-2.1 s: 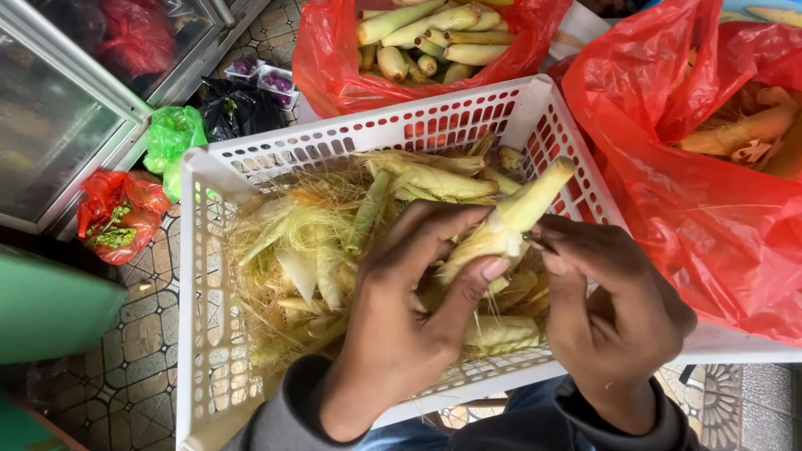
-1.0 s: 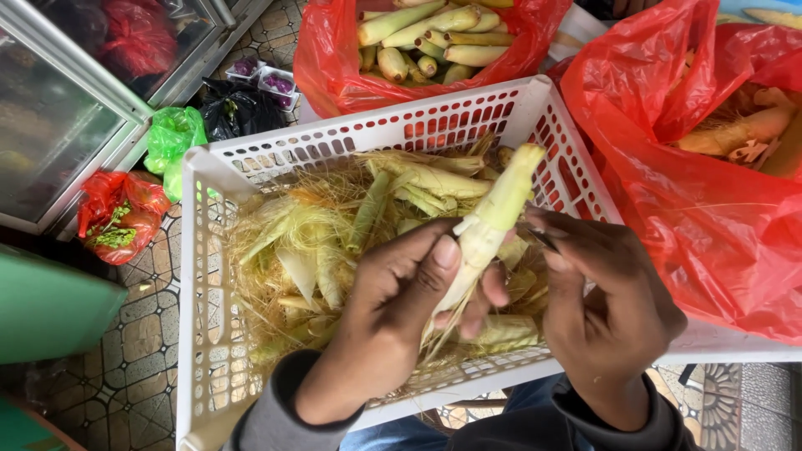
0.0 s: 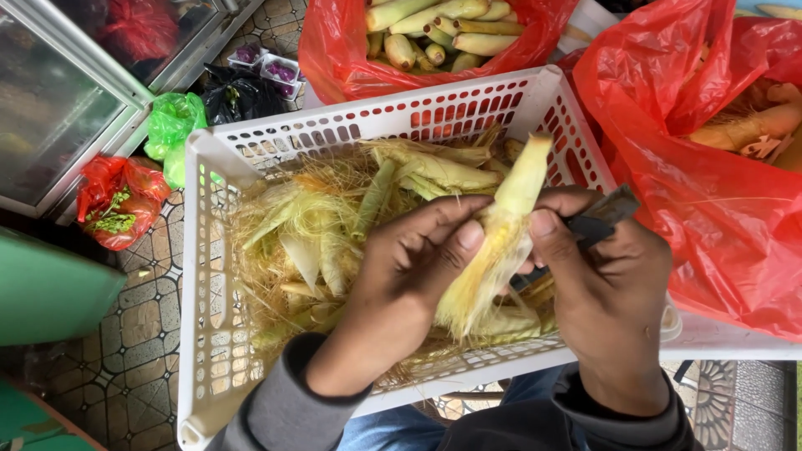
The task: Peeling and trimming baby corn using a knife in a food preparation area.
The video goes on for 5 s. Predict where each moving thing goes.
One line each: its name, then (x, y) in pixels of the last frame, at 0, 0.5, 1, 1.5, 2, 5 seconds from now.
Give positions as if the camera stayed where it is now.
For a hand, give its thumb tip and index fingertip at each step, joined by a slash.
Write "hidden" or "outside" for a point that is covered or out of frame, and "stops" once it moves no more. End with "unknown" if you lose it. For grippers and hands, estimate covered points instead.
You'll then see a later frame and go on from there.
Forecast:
black utility knife: (585, 231) (584, 228) (599, 235) (607, 227) (600, 226) (765, 410)
small baby corn cob: (504, 228) (493, 213) (539, 239) (543, 233) (537, 243) hidden
left hand: (486, 239)/(508, 212) (498, 255)/(494, 192) (489, 261)/(503, 209) (527, 300)/(513, 218) (529, 330)/(484, 254) (378, 219)/(406, 188)
right hand: (538, 217)/(535, 210) (556, 199)/(571, 144) (582, 217)/(557, 209) (598, 205)/(580, 173) (575, 216)/(562, 175) outside

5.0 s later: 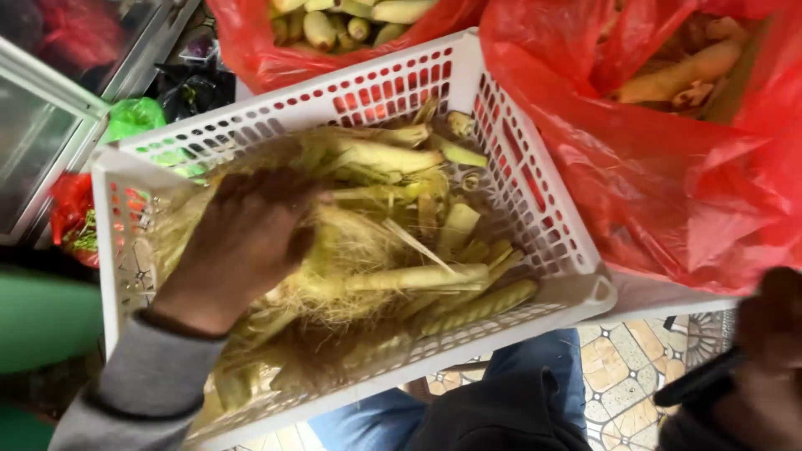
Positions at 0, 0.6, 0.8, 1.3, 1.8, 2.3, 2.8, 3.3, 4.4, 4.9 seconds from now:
black utility knife: (704, 378) (578, 231) (582, 228) (583, 232) (588, 244) (577, 267) (577, 262) (594, 238) (585, 237) (595, 229)
large baby corn cob: hidden hidden hidden hidden hidden hidden hidden hidden (388, 164) (397, 180)
long rolled corn husk: (414, 278) (414, 278) (360, 173) stops
left hand: (303, 229)/(328, 192) (352, 169)/(367, 133) (474, 300)/(480, 276) (441, 210)/(459, 186) (476, 263)/(482, 249) (468, 296)/(492, 254) (454, 247)/(462, 247) (442, 245)/(498, 264) (377, 189)/(389, 151) (410, 203)/(405, 155)
right hand: outside (607, 175)/(597, 164) (614, 172)/(608, 166) (615, 179)/(606, 171) (633, 190)/(615, 170) (633, 214)/(610, 228) (627, 212)/(607, 222) (633, 188)/(615, 177) (622, 188)/(605, 175) (639, 180)/(631, 165)

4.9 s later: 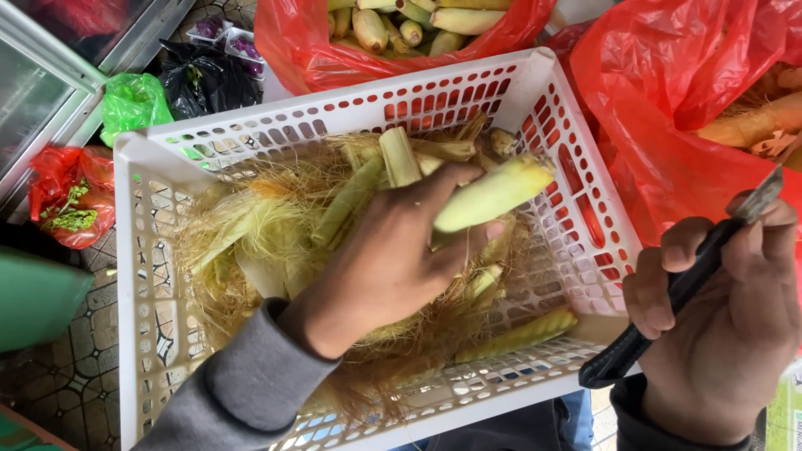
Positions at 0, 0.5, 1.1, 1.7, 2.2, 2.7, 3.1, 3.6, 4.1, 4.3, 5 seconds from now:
black utility knife: (687, 282) (676, 288) (658, 320) (666, 308) (673, 286) (665, 294) (588, 254) (588, 257) (593, 260) (587, 263) (598, 267)
large baby corn cob: (470, 205) (351, 177) (303, 182) (328, 162) (346, 141) (480, 197) (518, 241) (564, 235) (569, 255) (559, 258) (572, 256)
left hand: (478, 231)/(481, 180) (379, 169)/(369, 124) (401, 262)/(423, 237) (346, 166)/(309, 152) (350, 159)/(343, 115) (491, 208)/(482, 156) (534, 269)/(518, 207) (535, 262)/(538, 204) (559, 289)/(552, 213) (569, 302)/(531, 232) (570, 292)/(554, 221)
right hand: (744, 235)/(744, 220) (739, 241)/(717, 213) (744, 266)/(698, 265) (730, 253)/(707, 222) (725, 237)/(729, 217) (708, 301)/(704, 269) (591, 269)/(598, 244) (594, 273)/(602, 246) (602, 279)/(612, 259) (600, 279)/(607, 263) (601, 281)/(612, 258)

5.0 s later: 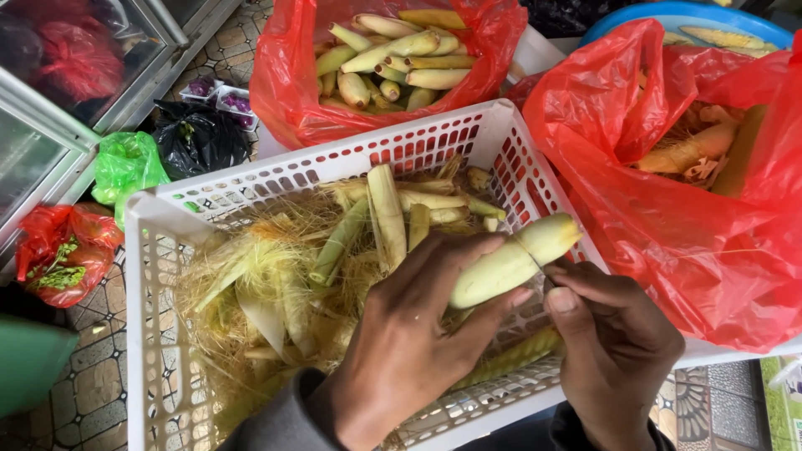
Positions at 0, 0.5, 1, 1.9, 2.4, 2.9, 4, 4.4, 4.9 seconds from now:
black utility knife: (551, 281) (552, 279) (543, 273) (565, 293) (505, 247) (494, 242) (560, 233) (581, 231) (588, 256)
large baby corn cob: (504, 267) (504, 265) (505, 262) (441, 292) (445, 228) (448, 230) (422, 251) (457, 207) (517, 255)
broad pale husk leaf: hidden hidden hidden hidden hidden hidden (590, 196) (474, 351) (474, 351)
left hand: (521, 300)/(500, 242) (519, 293)/(504, 232) (519, 286)/(506, 226) (425, 248)/(483, 250) (448, 246)/(429, 189) (453, 256)/(432, 190) (437, 229)/(433, 149) (440, 222)/(446, 177) (488, 289)/(490, 236)
right hand: (555, 292)/(562, 272) (556, 293)/(566, 269) (551, 287)/(554, 262) (539, 288)/(531, 271) (518, 267)/(519, 242) (510, 262)/(513, 245) (579, 219)/(555, 243) (524, 208)/(532, 154) (524, 251)/(533, 206)

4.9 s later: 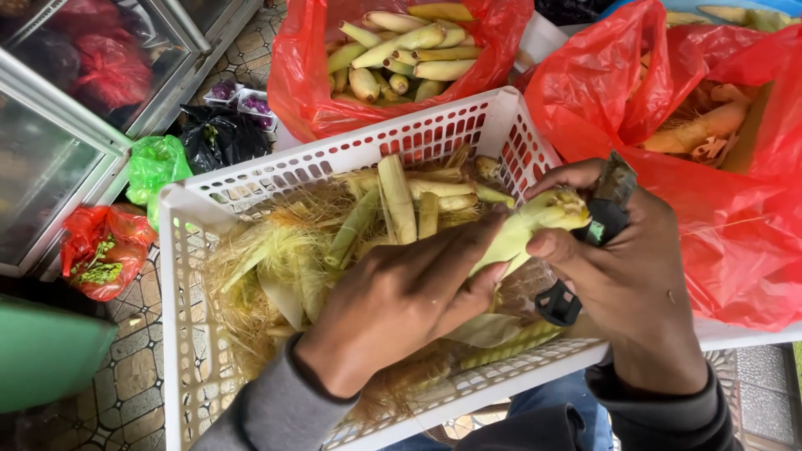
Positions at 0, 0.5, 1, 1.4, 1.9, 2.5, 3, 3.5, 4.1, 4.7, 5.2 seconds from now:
black utility knife: (591, 238) (600, 245) (609, 242) (634, 232) (646, 224) (671, 230) (623, 243) (609, 248) (579, 255) (583, 256) (624, 271)
large baby corn cob: (516, 234) (515, 253) (512, 252) (544, 194) (563, 203) (595, 188) (520, 234) (517, 231) (459, 230) (532, 194) (649, 172)
left hand: (493, 270)/(495, 220) (476, 235)/(473, 223) (440, 208)/(453, 209) (467, 237)/(475, 161) (504, 263)/(531, 270) (473, 245)/(456, 174) (525, 272)/(527, 216) (496, 270)/(495, 210) (502, 258)/(512, 229) (510, 270)/(491, 265) (437, 234)/(429, 253)
right hand: (528, 233)/(538, 191) (564, 237)/(543, 185) (579, 221)/(554, 160) (609, 184)/(611, 135) (638, 169)/(628, 121) (675, 168)/(663, 132) (572, 215)/(568, 180) (546, 225)/(540, 204) (515, 231)/(512, 200) (527, 230)/(521, 229) (643, 207)/(601, 160)

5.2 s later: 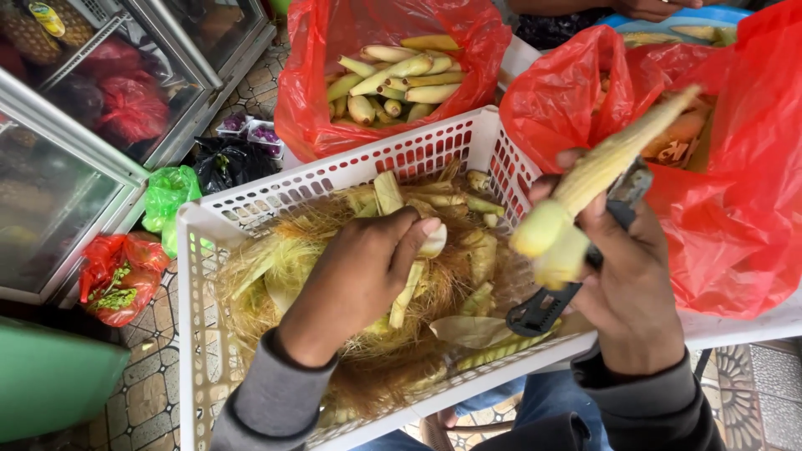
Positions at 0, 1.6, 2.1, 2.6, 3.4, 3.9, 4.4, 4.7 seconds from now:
black utility knife: (586, 257) outside outside (645, 290) (578, 273) (581, 280) (573, 269) (571, 269)
large baby corn cob: (599, 169) outside hidden hidden hidden hidden hidden hidden
left hand: (423, 234)/(418, 253) (376, 295)/(392, 272) (406, 246)/(432, 231) (331, 224)/(305, 169) (404, 205)/(405, 180) (345, 329)/(373, 289) (363, 307)/(368, 307) (330, 304)/(338, 263)
right hand: (595, 199)/(561, 162) outside outside (607, 240)/(655, 311) (602, 232)/(568, 261) (587, 261)/(570, 257) (588, 230)/(580, 220) (589, 233)/(577, 225)

